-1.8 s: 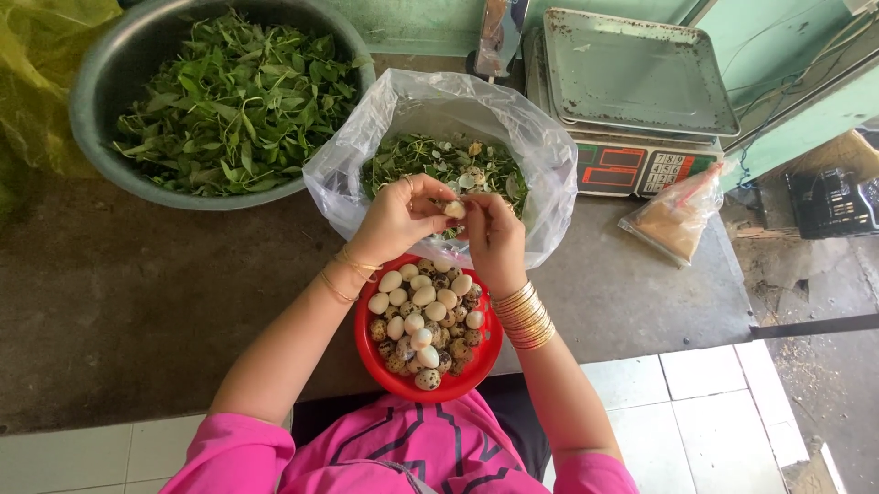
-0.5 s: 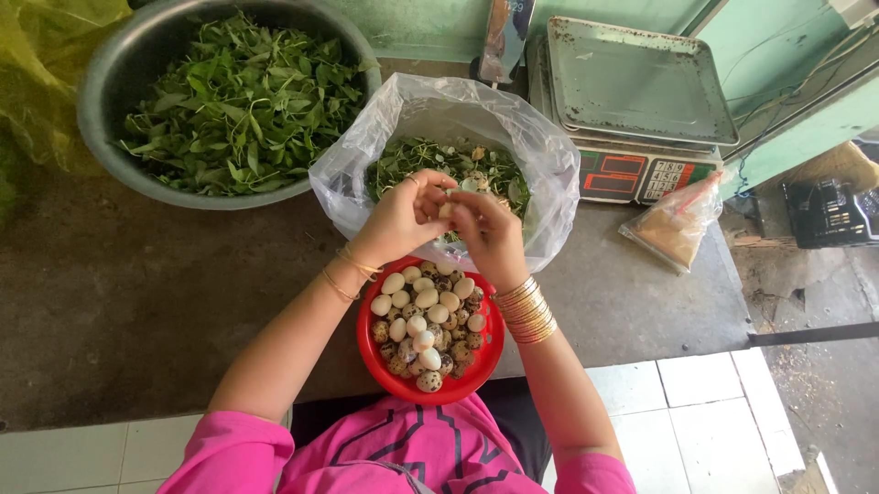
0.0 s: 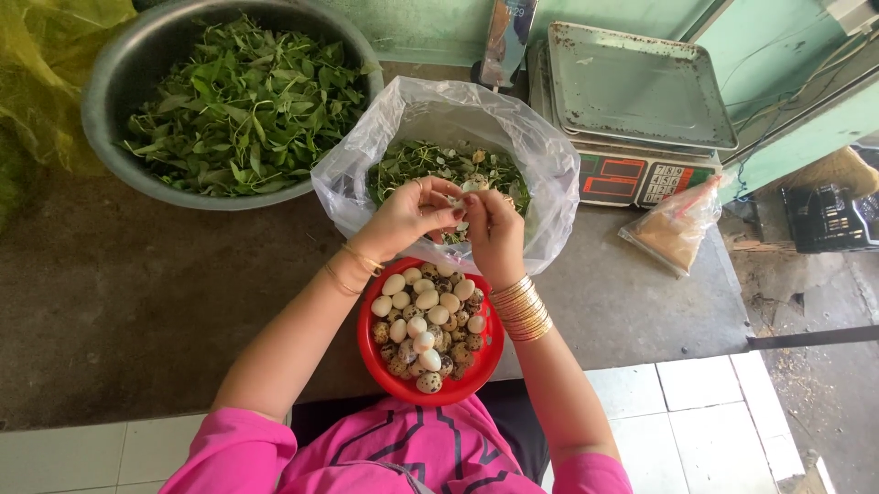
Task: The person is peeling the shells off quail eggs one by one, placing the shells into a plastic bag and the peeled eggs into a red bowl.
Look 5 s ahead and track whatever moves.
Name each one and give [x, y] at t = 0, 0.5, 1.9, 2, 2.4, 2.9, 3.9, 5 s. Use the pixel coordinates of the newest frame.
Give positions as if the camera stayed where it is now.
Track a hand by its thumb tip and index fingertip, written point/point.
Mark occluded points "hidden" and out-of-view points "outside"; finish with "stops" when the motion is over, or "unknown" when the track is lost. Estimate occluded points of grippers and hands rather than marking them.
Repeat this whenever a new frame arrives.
quail egg: hidden hidden [476, 256] [465, 240] [460, 232] [455, 211] [457, 203] [456, 197]
left hand: [463, 215]/[463, 193] [450, 201]/[455, 181] [476, 272]/[480, 247] [470, 259]/[471, 230] [469, 249]/[466, 218] [459, 228]/[454, 197] [463, 214]/[458, 187] [452, 201]/[452, 178]
right hand: [473, 197]/[461, 197] [470, 201]/[457, 191] [484, 256]/[477, 247] [480, 244]/[475, 227] [483, 222]/[474, 219] [463, 211]/[459, 199] [481, 198]/[468, 195] [473, 199]/[467, 194]

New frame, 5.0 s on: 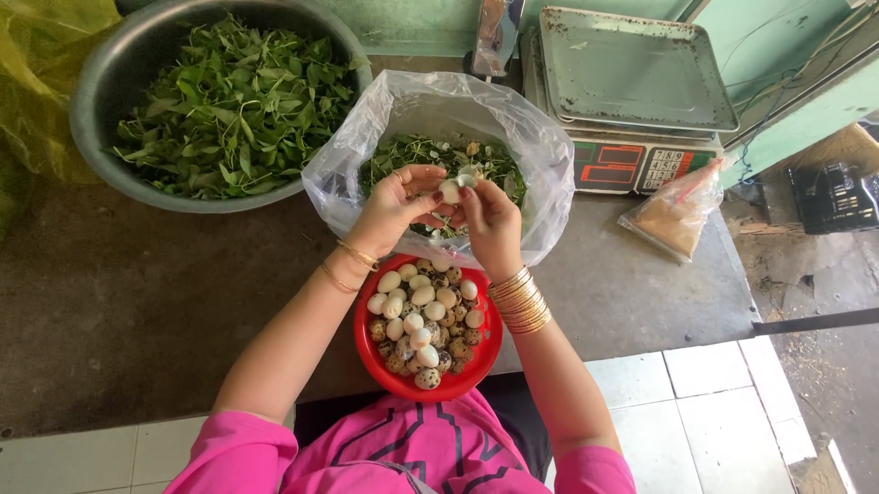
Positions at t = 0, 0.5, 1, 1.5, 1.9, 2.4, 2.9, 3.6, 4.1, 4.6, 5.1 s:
quail egg: [450, 191] [443, 201] [458, 253] [471, 305] stops
quail egg: hidden hidden hidden [455, 273] [454, 218] [455, 216] [450, 212] [447, 202] [447, 196] [453, 199] [455, 200]
left hand: [445, 194]/[445, 172] [446, 200]/[448, 176] [460, 331]/[462, 309] [438, 255]/[439, 236] [457, 229]/[459, 206] [460, 229]/[460, 203] [455, 226]/[457, 187] [460, 216]/[443, 195] [454, 213]/[449, 185] [458, 211]/[455, 187] [457, 209]/[457, 187]
right hand: [467, 192]/[460, 187] [477, 182]/[467, 183] [462, 259]/[463, 257] [459, 271]/[461, 262] [474, 219]/[467, 209] [476, 206]/[471, 205] [462, 205]/[453, 201] [458, 203]/[447, 189] [467, 192]/[460, 189] [471, 196]/[459, 187] [476, 193]/[464, 188]

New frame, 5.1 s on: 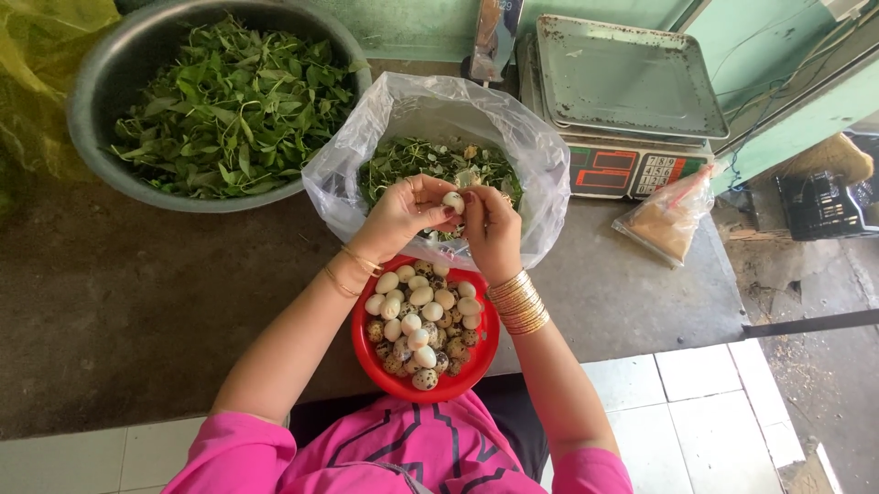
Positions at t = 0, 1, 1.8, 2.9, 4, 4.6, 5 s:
quail egg: [453, 202] [444, 198] [442, 199] [444, 291] hidden hidden hidden
quail egg: hidden hidden hidden [456, 338] [451, 229] [450, 204] [453, 203]
left hand: [455, 210]/[456, 189] [445, 195]/[446, 185] [444, 192]/[445, 174] [439, 293]/[445, 286] [452, 235]/[452, 217] [450, 215]/[445, 192] [454, 209]/[451, 183]
right hand: [474, 195]/[462, 190] [471, 185]/[461, 183] [461, 195]/[459, 196] [470, 340]/[471, 333] [467, 229]/[459, 226] [466, 204]/[460, 192] [478, 193]/[466, 188]

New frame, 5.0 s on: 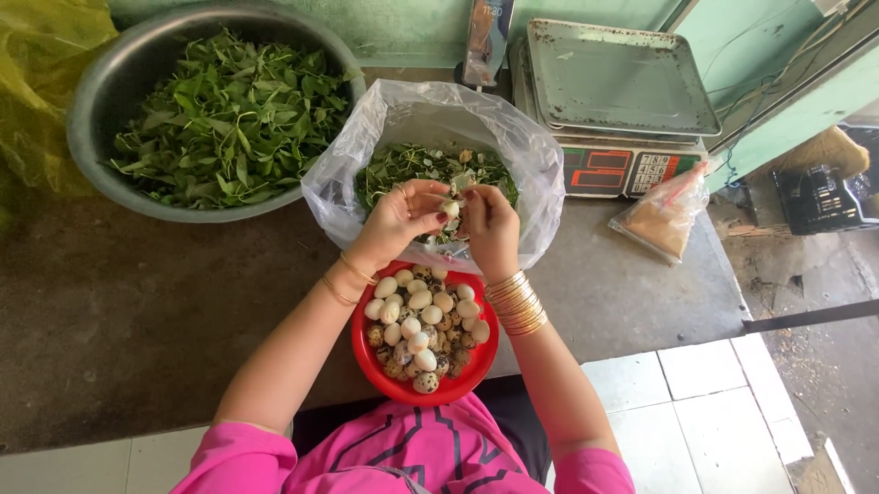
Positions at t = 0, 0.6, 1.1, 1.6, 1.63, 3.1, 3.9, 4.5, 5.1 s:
quail egg: [449, 209] [446, 202] [444, 200] [445, 204] [445, 204] [438, 198] [421, 230] [418, 292] hidden
left hand: [450, 215]/[447, 190] [442, 196]/[439, 190] [442, 192]/[438, 189] [446, 200]/[443, 195] [446, 202]/[444, 195] [434, 192]/[440, 184] [438, 240]/[449, 234] [410, 304]/[416, 283] [453, 285]/[456, 270]
right hand: [474, 198]/[462, 194] [457, 201]/[445, 188] [450, 204]/[448, 195] [465, 198]/[457, 199] [468, 194]/[458, 197] [453, 198]/[448, 192] [474, 206]/[468, 198] [444, 362]/[447, 352] [453, 290]/[456, 272]

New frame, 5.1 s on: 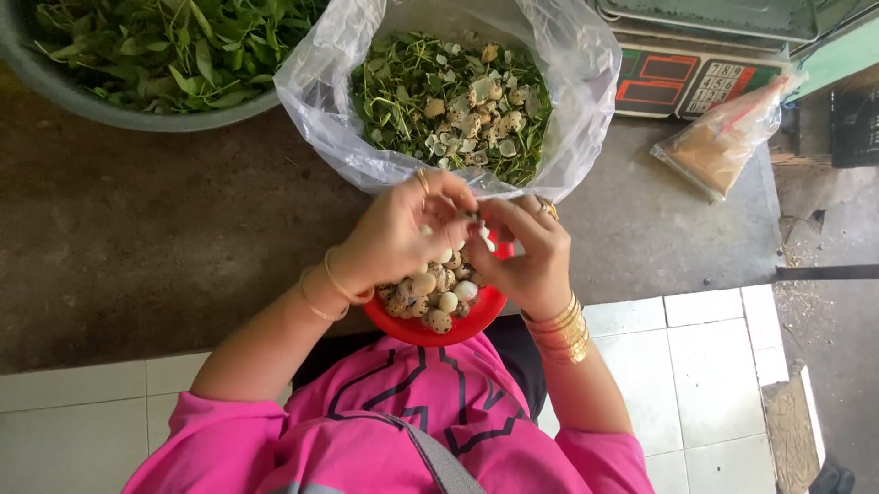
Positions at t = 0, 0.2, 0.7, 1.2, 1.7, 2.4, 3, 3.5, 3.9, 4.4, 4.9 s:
quail egg: [472, 218] [464, 189] [467, 162] [468, 135] [468, 125] [458, 113] [460, 128] [456, 118] [463, 118] [457, 119] [457, 114]
left hand: [472, 228]/[476, 209] [466, 190]/[466, 175] [474, 180]/[475, 142] [469, 154]/[469, 117] [468, 140]/[467, 108] [468, 135]/[464, 98] [471, 144]/[470, 108] [465, 139]/[463, 94] [474, 136]/[463, 94] [465, 129]/[464, 92] [457, 108]/[457, 90]
right hand: [470, 231]/[476, 210] [474, 195]/[471, 176] [488, 153]/[481, 152] [484, 124]/[473, 116] [503, 109]/[486, 116] [475, 117]/[472, 106] [483, 124]/[478, 122] [509, 107]/[490, 93] [486, 111]/[464, 105] [493, 102]/[481, 106] [469, 115]/[458, 95]

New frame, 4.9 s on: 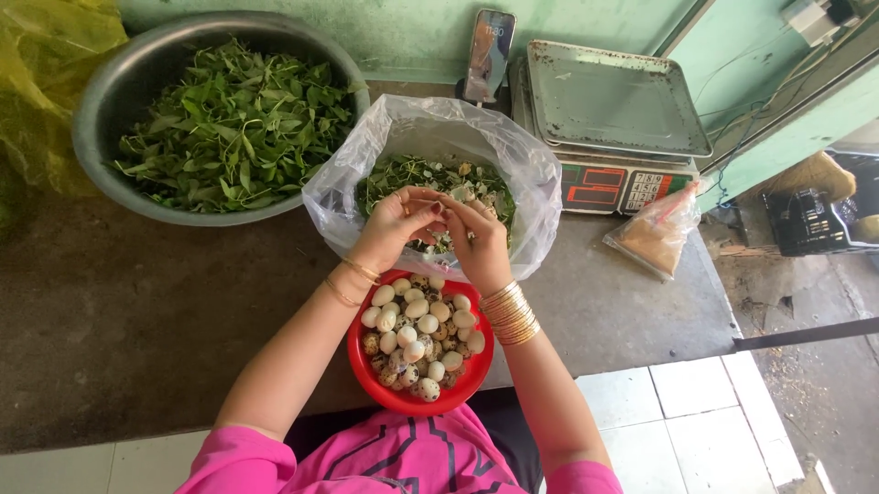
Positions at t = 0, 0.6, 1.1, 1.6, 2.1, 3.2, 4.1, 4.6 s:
quail egg: [439, 211] [440, 218] [438, 224] [439, 205] [432, 213] [418, 301] hidden hidden
left hand: [440, 207]/[440, 195] [444, 215]/[445, 202] [447, 229]/[443, 209] [436, 205]/[437, 195] [431, 207]/[437, 198] [422, 309]/[424, 296] [453, 264]/[454, 232] [451, 245]/[455, 217]
right hand: [449, 212]/[440, 198] [473, 202]/[461, 205] [452, 215]/[445, 214] [448, 211]/[446, 194] [467, 207]/[456, 192] [434, 343]/[432, 331] [462, 247]/[455, 245] [474, 223]/[474, 225]

